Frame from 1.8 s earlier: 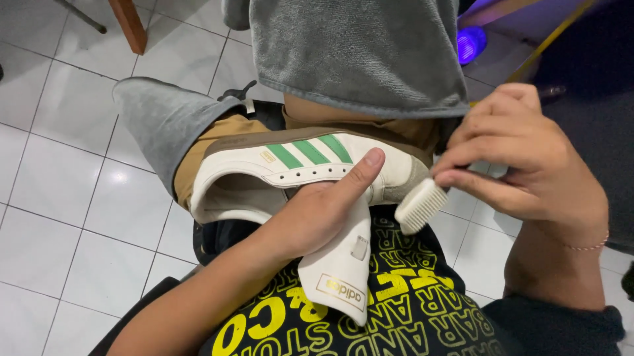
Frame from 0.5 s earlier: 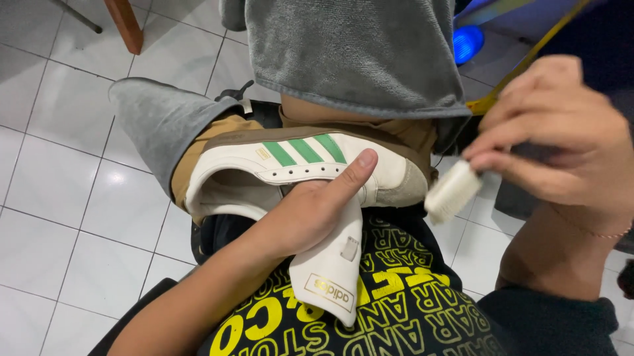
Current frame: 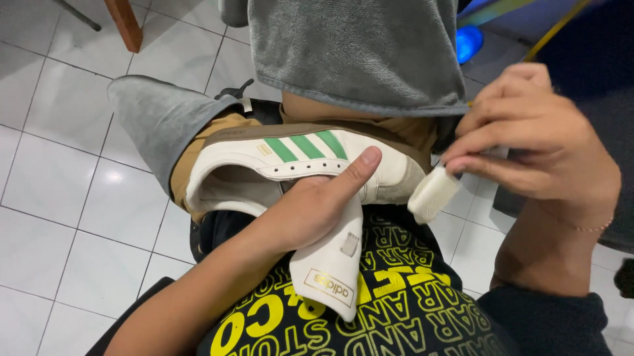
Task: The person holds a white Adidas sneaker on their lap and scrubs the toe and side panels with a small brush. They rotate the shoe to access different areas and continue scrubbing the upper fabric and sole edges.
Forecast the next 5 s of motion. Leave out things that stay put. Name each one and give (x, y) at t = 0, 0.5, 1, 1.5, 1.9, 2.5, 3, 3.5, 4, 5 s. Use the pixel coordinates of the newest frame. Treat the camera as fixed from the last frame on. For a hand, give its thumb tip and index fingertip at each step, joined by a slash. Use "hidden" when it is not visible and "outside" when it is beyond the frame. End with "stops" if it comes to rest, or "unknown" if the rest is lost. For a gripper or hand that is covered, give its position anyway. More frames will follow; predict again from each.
white Adidas sneaker with green stripes: (307, 168) (305, 170) (307, 169) (295, 162) (273, 145) (272, 144) (274, 148) (276, 152) (281, 156) (281, 157)
small white brush with black handle: (437, 192) (442, 144) (414, 203) (550, 124) (467, 116) (423, 131) (421, 133) (377, 158) (411, 126) (385, 139)
left hand: (373, 149)/(370, 207) (372, 153)/(369, 220) (374, 153)/(369, 217) (267, 154)/(348, 118) (234, 123)/(308, 84) (251, 126)/(317, 86) (263, 134)/(323, 95) (274, 137)/(334, 113) (299, 146)/(352, 138) (304, 148)/(339, 153)
right hand: (449, 171)/(449, 167) (460, 115)/(470, 111) (426, 183)/(430, 174) (576, 102)/(556, 113) (492, 134)/(450, 119) (447, 146)/(450, 133) (441, 148)/(449, 134) (400, 174)/(406, 151) (432, 153)/(441, 131) (409, 164)/(416, 140)

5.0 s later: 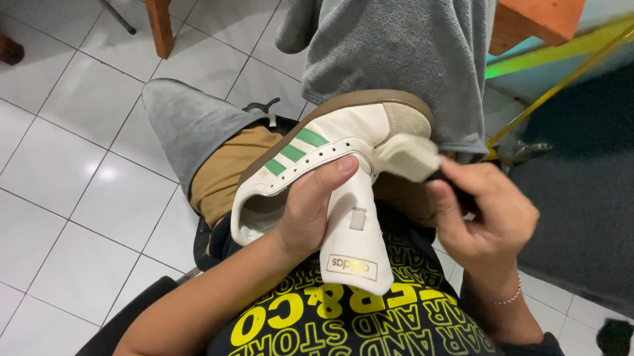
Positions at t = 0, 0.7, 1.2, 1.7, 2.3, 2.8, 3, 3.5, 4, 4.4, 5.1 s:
white Adidas sneaker with green stripes: (329, 161) (329, 160) (328, 160) (317, 154) (264, 136) (246, 139) (234, 131) (175, 102) (176, 140) (202, 152) (261, 167)
small white brush with black handle: (414, 160) (433, 156) (437, 148) (537, 130) (520, 117) (436, 12) (444, 26) (414, 38) (386, 17) (301, 204) (344, 213)
left hand: (352, 156)/(380, 165) (356, 157)/(372, 195) (352, 153)/(383, 135) (355, 146)/(358, 138) (321, 125)/(308, 118) (318, 123)/(316, 91) (309, 112)/(302, 83) (256, 72)/(275, 52) (241, 121)/(255, 134) (265, 137)/(260, 167) (328, 142)/(342, 189)
right hand: (434, 183)/(442, 164) (450, 181)/(457, 164) (455, 172)/(467, 157) (542, 155)/(533, 150) (519, 150)/(515, 135) (362, 112)/(391, 78) (391, 119)/(405, 82) (376, 124)/(392, 80) (366, 67)/(373, 57) (317, 193)/(319, 179) (354, 199)/(360, 189)

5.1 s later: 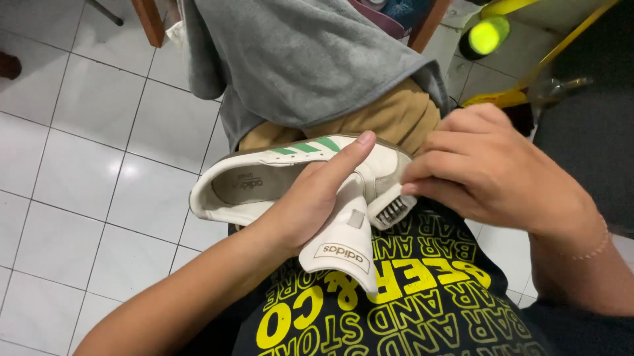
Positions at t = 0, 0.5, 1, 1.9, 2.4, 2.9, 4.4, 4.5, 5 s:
white Adidas sneaker with green stripes: (302, 173) (312, 173) (314, 173) (320, 171) (323, 170) (323, 164) (328, 113) (329, 114) (306, 98)
small white brush with black handle: (393, 207) (437, 121) (430, 164) (417, 186) (468, 111) (475, 115) (509, 126) (508, 126) (510, 132)
left hand: (372, 137)/(391, 184) (378, 140)/(378, 203) (383, 139)/(404, 202) (393, 149)/(381, 214) (384, 140)/(368, 210) (374, 132)/(375, 192) (416, 168)/(400, 138) (422, 173)/(402, 140) (400, 191)/(325, 187)
right hand: (402, 191)/(408, 179) (450, 106)/(461, 97) (450, 144)/(458, 134) (428, 173)/(435, 161) (489, 92)/(500, 87) (498, 98)/(509, 104) (449, 164)/(468, 133) (449, 165)/(466, 134) (469, 155)/(470, 153)

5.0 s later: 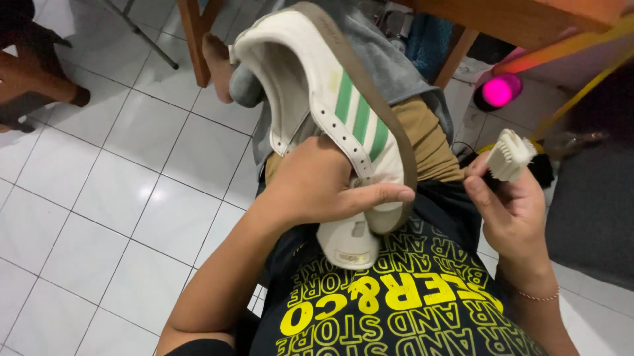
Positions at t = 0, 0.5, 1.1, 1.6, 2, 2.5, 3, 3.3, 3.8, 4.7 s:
white Adidas sneaker with green stripes: (332, 119) (385, 152) (406, 114) (371, 136) (375, 153) (376, 156) (377, 156) (376, 162) (373, 165) (366, 169)
small white brush with black handle: (508, 158) (501, 61) (542, 90) (487, 162) (481, 164) (472, 166) (469, 167) (463, 171) (469, 166) (474, 186)
left hand: (407, 197)/(342, 195) (382, 282)/(366, 246) (391, 165)/(384, 103) (394, 160)/(355, 158) (407, 183)/(359, 181) (418, 187)/(380, 187) (418, 169)/(371, 190) (422, 180)/(374, 195) (411, 211)/(374, 196) (415, 175)/(386, 193)
right hand: (472, 178)/(473, 176) (479, 158)/(430, 86) (407, 168)/(439, 118) (431, 214)/(431, 186) (631, 145)/(624, 168) (464, 187)/(455, 174) (465, 185)/(461, 171) (458, 185)/(465, 169) (468, 187)/(488, 165) (498, 176)/(481, 174)

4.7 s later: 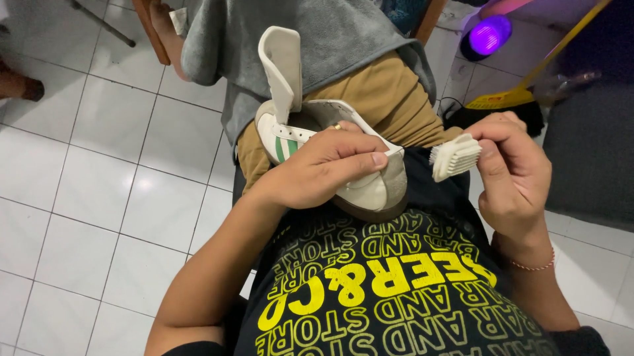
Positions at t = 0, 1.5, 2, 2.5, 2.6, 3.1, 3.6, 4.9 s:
small white brush with black handle: (458, 156) (410, 184) (442, 150) (402, 191) (426, 157) (468, 147) (436, 181) (445, 147)
left hand: (386, 156)/(357, 178) (391, 154)/(369, 181) (391, 151)/(364, 179) (392, 152)/(368, 179) (389, 152)/(379, 180) (390, 153)/(358, 177) (372, 162)/(364, 177) (383, 163)/(372, 181)
right hand: (483, 143)/(465, 141) (434, 166)/(433, 161) (474, 133)/(476, 135) (424, 171)/(425, 166) (449, 140)/(452, 137) (493, 125)/(494, 120) (461, 159)/(464, 153) (469, 126)/(476, 125)

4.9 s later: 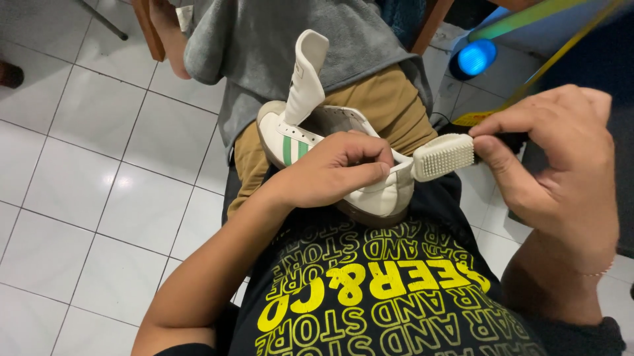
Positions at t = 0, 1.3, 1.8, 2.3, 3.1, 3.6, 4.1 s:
small white brush with black handle: (448, 156) (432, 166) (442, 163) (490, 147) (464, 168) (423, 189) (415, 180)
left hand: (389, 168)/(377, 185) (389, 167)/(376, 183) (389, 165)/(377, 182) (408, 186)/(379, 184) (396, 157)/(360, 175) (397, 161)/(367, 181) (395, 157)/(370, 178)
right hand: (473, 138)/(478, 137) (454, 148)/(455, 144) (467, 148)/(472, 142) (516, 128)/(522, 125) (489, 152)/(492, 145) (446, 169)/(448, 163) (436, 161)/(441, 155)

